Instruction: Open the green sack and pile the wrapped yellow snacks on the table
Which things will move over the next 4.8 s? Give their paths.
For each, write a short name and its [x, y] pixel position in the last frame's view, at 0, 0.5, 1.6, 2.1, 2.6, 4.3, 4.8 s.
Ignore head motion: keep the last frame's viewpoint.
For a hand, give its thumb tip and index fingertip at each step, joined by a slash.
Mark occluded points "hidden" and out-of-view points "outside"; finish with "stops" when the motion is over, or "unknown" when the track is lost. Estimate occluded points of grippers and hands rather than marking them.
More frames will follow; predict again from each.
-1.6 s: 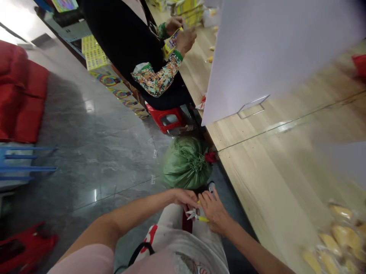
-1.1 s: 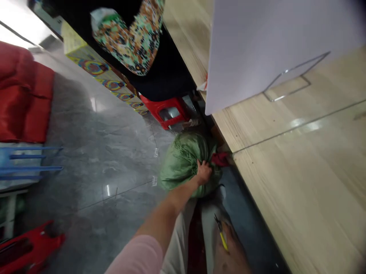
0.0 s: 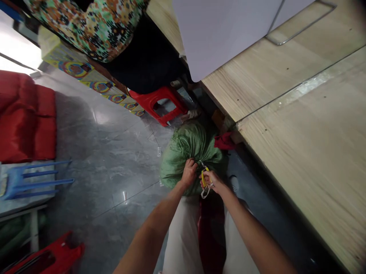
yellow-handled cutting pliers: [204, 174] [203, 172] [247, 216] [242, 220] [206, 233] [197, 238] [182, 209]
left hand: [193, 170]/[198, 170] [195, 169]/[198, 170] [195, 166]/[200, 147] [183, 159]/[186, 159] [177, 179]/[173, 190] [181, 168]/[177, 181] [182, 178]/[179, 185]
right hand: [203, 174]/[199, 176] [202, 170]/[199, 173] [233, 209]/[231, 208] [230, 214]/[227, 211] [200, 225]/[197, 221] [193, 225]/[190, 223] [180, 196]/[180, 202]

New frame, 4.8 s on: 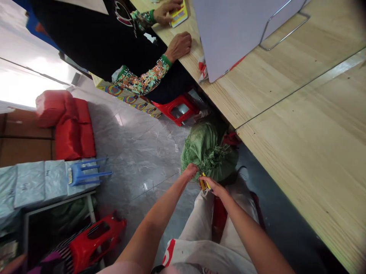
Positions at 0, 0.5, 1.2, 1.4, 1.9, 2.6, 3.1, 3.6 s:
yellow-handled cutting pliers: [204, 181] [205, 180] [207, 180] [207, 179] [207, 189] [239, 178] [304, 152] [324, 159]
green tie string: hidden hidden hidden hidden [194, 169] [175, 180] [156, 191] [147, 206]
left hand: [200, 166]/[199, 170] [202, 165]/[197, 169] [203, 169]/[196, 171] [201, 170]/[195, 171] [194, 166]/[189, 168] unknown
right hand: [200, 177]/[201, 181] [201, 176]/[202, 181] [203, 174]/[204, 178] [202, 173]/[203, 177] [203, 186]/[203, 188] [229, 178]/[233, 165] [285, 152]/[320, 141] [148, 206]/[156, 210]

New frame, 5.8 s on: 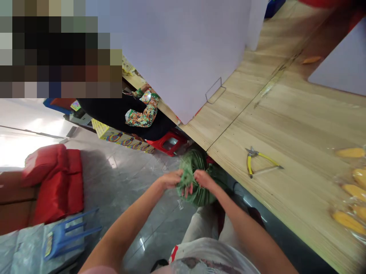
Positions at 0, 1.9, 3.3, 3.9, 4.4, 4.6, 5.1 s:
green woven sack: [197, 178] [200, 176] [202, 176] [204, 181] [199, 183] [204, 181] [205, 179]
left hand: [189, 183]/[190, 183] [218, 188]/[220, 191] [202, 188]/[202, 186] [193, 191]/[193, 189] [172, 191]/[172, 189] [162, 190]/[161, 191] [199, 184]/[201, 183]
right hand: [189, 181]/[191, 185] [209, 200]/[211, 201] unknown

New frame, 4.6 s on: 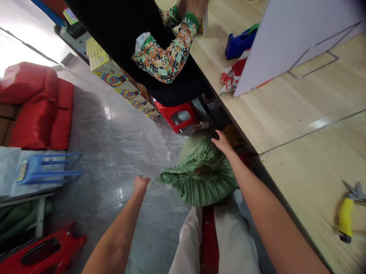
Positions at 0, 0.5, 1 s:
green woven sack: [201, 172] [201, 166] [211, 177]
left hand: [156, 171]/[153, 171] [206, 182]/[207, 180] [192, 162]/[193, 155]
right hand: [213, 137]/[213, 132] [207, 190]/[202, 182] [222, 232]/[221, 223]

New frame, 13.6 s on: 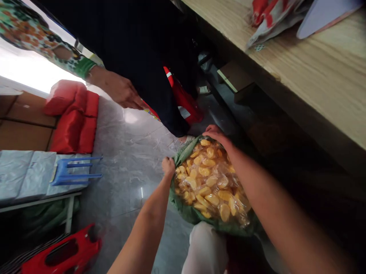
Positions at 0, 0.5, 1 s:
green woven sack: [213, 184] [204, 204] [204, 204]
right hand: [204, 132]/[205, 132] [235, 226]/[341, 192] [221, 201]/[229, 174]

